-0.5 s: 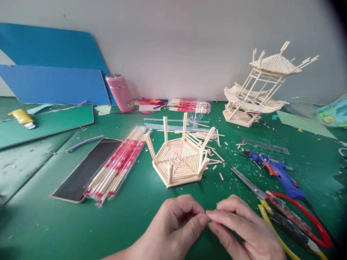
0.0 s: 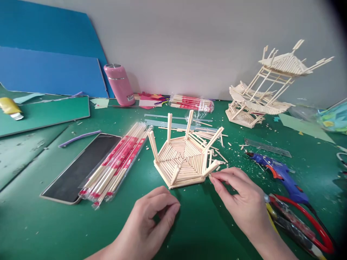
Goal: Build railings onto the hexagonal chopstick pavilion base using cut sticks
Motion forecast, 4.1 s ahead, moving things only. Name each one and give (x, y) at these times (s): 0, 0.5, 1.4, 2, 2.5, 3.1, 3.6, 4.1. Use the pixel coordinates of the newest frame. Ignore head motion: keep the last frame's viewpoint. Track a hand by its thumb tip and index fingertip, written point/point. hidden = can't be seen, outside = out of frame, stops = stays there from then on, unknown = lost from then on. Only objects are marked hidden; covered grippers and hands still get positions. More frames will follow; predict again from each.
left hand: (177, 206)/(181, 217) (172, 189)/(174, 176) (188, 177)/(193, 183) (189, 175)/(191, 184) (188, 176)/(191, 185) (188, 175)/(187, 187) (188, 175)/(190, 185) (191, 176)/(192, 186)
right hand: (217, 180)/(212, 177) (214, 183)/(208, 181) (208, 182)/(204, 181) (208, 181)/(205, 181) (208, 182)/(205, 180) (208, 182)/(205, 182) stops

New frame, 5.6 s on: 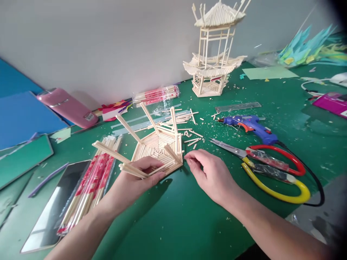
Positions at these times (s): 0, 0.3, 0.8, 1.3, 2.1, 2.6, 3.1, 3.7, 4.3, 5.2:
hexagonal chopstick pavilion base: (157, 150) (159, 150) (158, 148) (158, 148) (155, 149) (153, 150) (152, 150) (151, 152) stops
left hand: (166, 173)/(167, 169) (168, 170)/(173, 165) (168, 169)/(173, 167) (166, 167)/(170, 168) (165, 166)/(169, 169) (164, 168)/(171, 168) (164, 168)/(170, 169) (164, 171)/(170, 171) stops
right hand: (191, 162)/(186, 164) (185, 164)/(180, 162) (181, 163)/(178, 161) (181, 162)/(179, 162) (182, 163)/(177, 163) (180, 164)/(178, 165) (180, 164)/(178, 165) (184, 163)/(179, 155) (176, 164)/(169, 165) (174, 163)/(167, 165)

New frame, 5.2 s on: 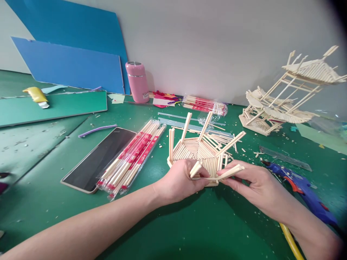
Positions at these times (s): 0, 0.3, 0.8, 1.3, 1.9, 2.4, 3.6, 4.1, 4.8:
hexagonal chopstick pavilion base: (197, 156) (197, 155) (199, 160) (199, 159) (215, 152) (208, 144) (215, 146) (218, 150) (219, 151)
left hand: (211, 181)/(213, 186) (209, 183)/(210, 181) (185, 189)/(190, 167) (187, 185)/(195, 183) (207, 169)/(202, 174) (205, 155)/(196, 161) (197, 157)/(206, 117) (206, 165)/(218, 117) (205, 163)/(223, 120)
right hand: (224, 180)/(214, 178) (228, 185)/(221, 173) (243, 177)/(250, 187) (228, 196)/(222, 176) (254, 188)/(256, 169) (242, 159)/(239, 149) (247, 165)/(244, 143) (251, 167)/(246, 149) (248, 171)/(246, 151)

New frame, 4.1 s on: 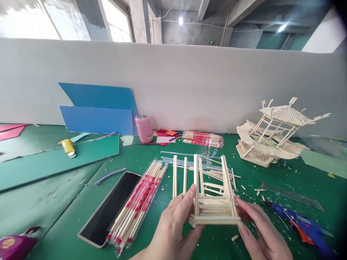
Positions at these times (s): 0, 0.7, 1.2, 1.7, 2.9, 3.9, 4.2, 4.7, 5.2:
hexagonal chopstick pavilion base: (209, 207) (210, 207) (210, 207) (211, 208) (212, 209) (213, 210) (213, 210) (205, 202) (202, 200)
left hand: (199, 223)/(200, 187) (198, 222)/(204, 190) (195, 220)/(200, 189) (196, 221)/(201, 191) (198, 222)/(203, 192) (198, 222)/(203, 192) (199, 223)/(203, 192) (191, 214)/(192, 184) (189, 212)/(188, 182)
right hand: (240, 222)/(235, 201) (240, 226)/(236, 203) (239, 191)/(230, 186) (228, 185)/(219, 187) (231, 185)/(224, 190) (232, 187)/(225, 193) (231, 186)/(224, 192) (240, 188)/(227, 185) (232, 183)/(217, 190)

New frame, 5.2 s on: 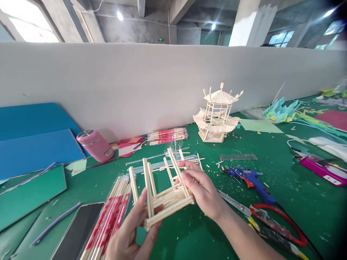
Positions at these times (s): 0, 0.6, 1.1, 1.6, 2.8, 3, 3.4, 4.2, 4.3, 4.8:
hexagonal chopstick pavilion base: (165, 201) (165, 201) (165, 201) (168, 206) (169, 206) (170, 206) (169, 205) (175, 209) (175, 207) (169, 199)
left hand: (154, 220)/(146, 191) (158, 220)/(148, 190) (155, 220)/(146, 192) (158, 223)/(151, 193) (159, 225)/(151, 195) (159, 224)/(151, 195) (159, 223)/(151, 194) (165, 229)/(159, 199) (164, 226)/(159, 196) (158, 215)/(148, 186)
right hand: (184, 174)/(175, 185) (187, 174)/(179, 186) (186, 174)/(177, 185) (184, 175)/(181, 190) (186, 176)/(184, 193) (186, 176)/(184, 193) (188, 175)/(182, 186) (222, 198)/(220, 192) (227, 202)/(225, 204) unknown

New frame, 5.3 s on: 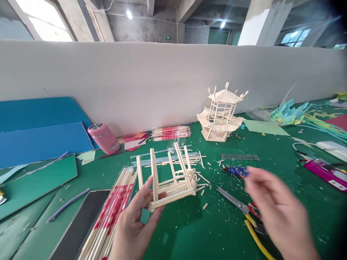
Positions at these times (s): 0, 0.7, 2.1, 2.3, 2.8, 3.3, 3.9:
hexagonal chopstick pavilion base: (170, 191) (171, 193) (174, 205) (175, 205) (174, 206) (171, 208) (176, 207)
left hand: (158, 204)/(151, 178) (158, 210)/(153, 182) (164, 224)/(160, 193) (164, 223)/(159, 193) (163, 225)/(157, 194) (164, 229)/(159, 197) (162, 225)/(157, 194)

